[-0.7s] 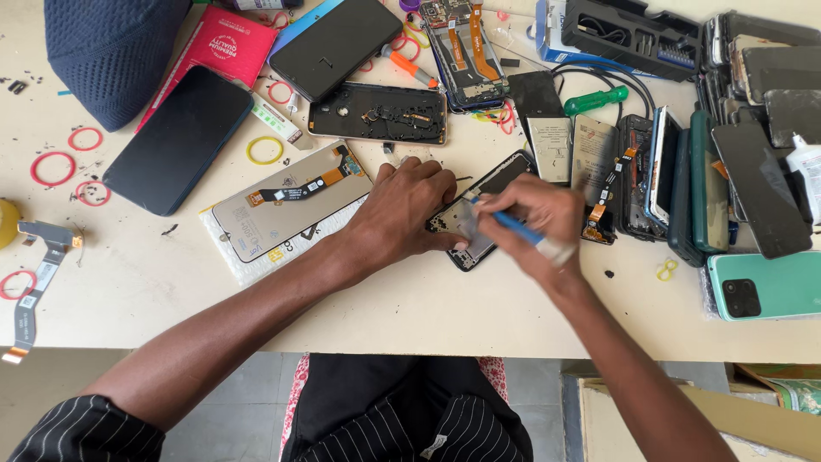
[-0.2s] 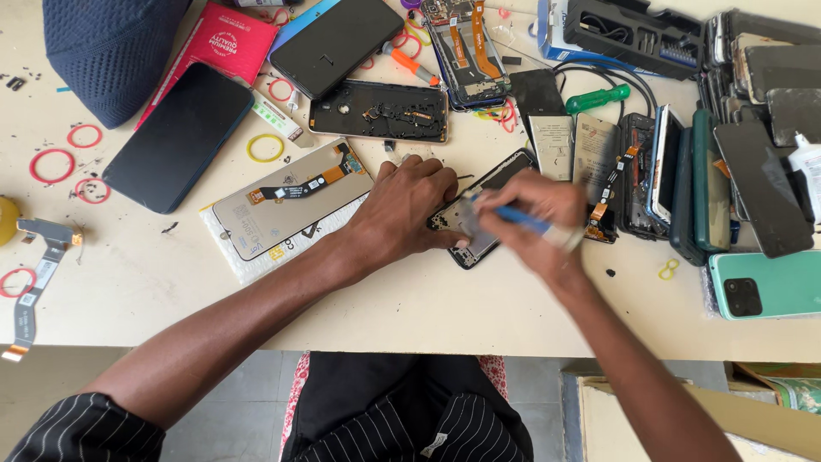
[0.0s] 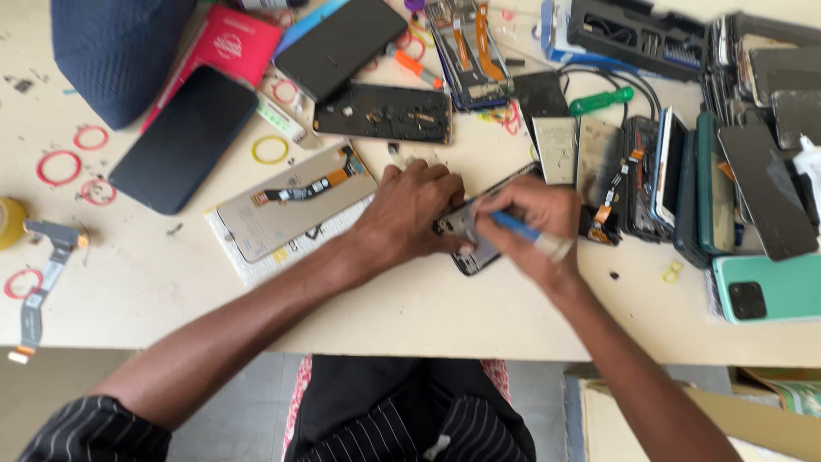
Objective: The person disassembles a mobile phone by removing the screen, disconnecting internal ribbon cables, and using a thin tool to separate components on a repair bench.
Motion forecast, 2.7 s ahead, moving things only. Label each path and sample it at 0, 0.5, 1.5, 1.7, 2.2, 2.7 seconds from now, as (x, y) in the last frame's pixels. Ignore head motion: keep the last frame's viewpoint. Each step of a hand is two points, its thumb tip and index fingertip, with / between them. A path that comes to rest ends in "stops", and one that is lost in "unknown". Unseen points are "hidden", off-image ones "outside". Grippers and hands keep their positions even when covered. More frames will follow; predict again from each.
opened black phone frame: (486, 217) (456, 234) (463, 261) (464, 264) (480, 304) (480, 304)
thin blue pry tool: (518, 227) (536, 216) (528, 209) (530, 213) (540, 190) (534, 215)
left hand: (467, 258)/(451, 211) (456, 238)/(435, 195) (454, 245)/(446, 205) (451, 247)/(444, 208) (451, 194)/(454, 180) (296, 178)/(252, 139)
right hand: (491, 195)/(497, 193) (492, 196)/(503, 187) (488, 201)/(491, 195) (485, 203)/(491, 196) (498, 190)/(512, 171) (506, 219)/(523, 181)

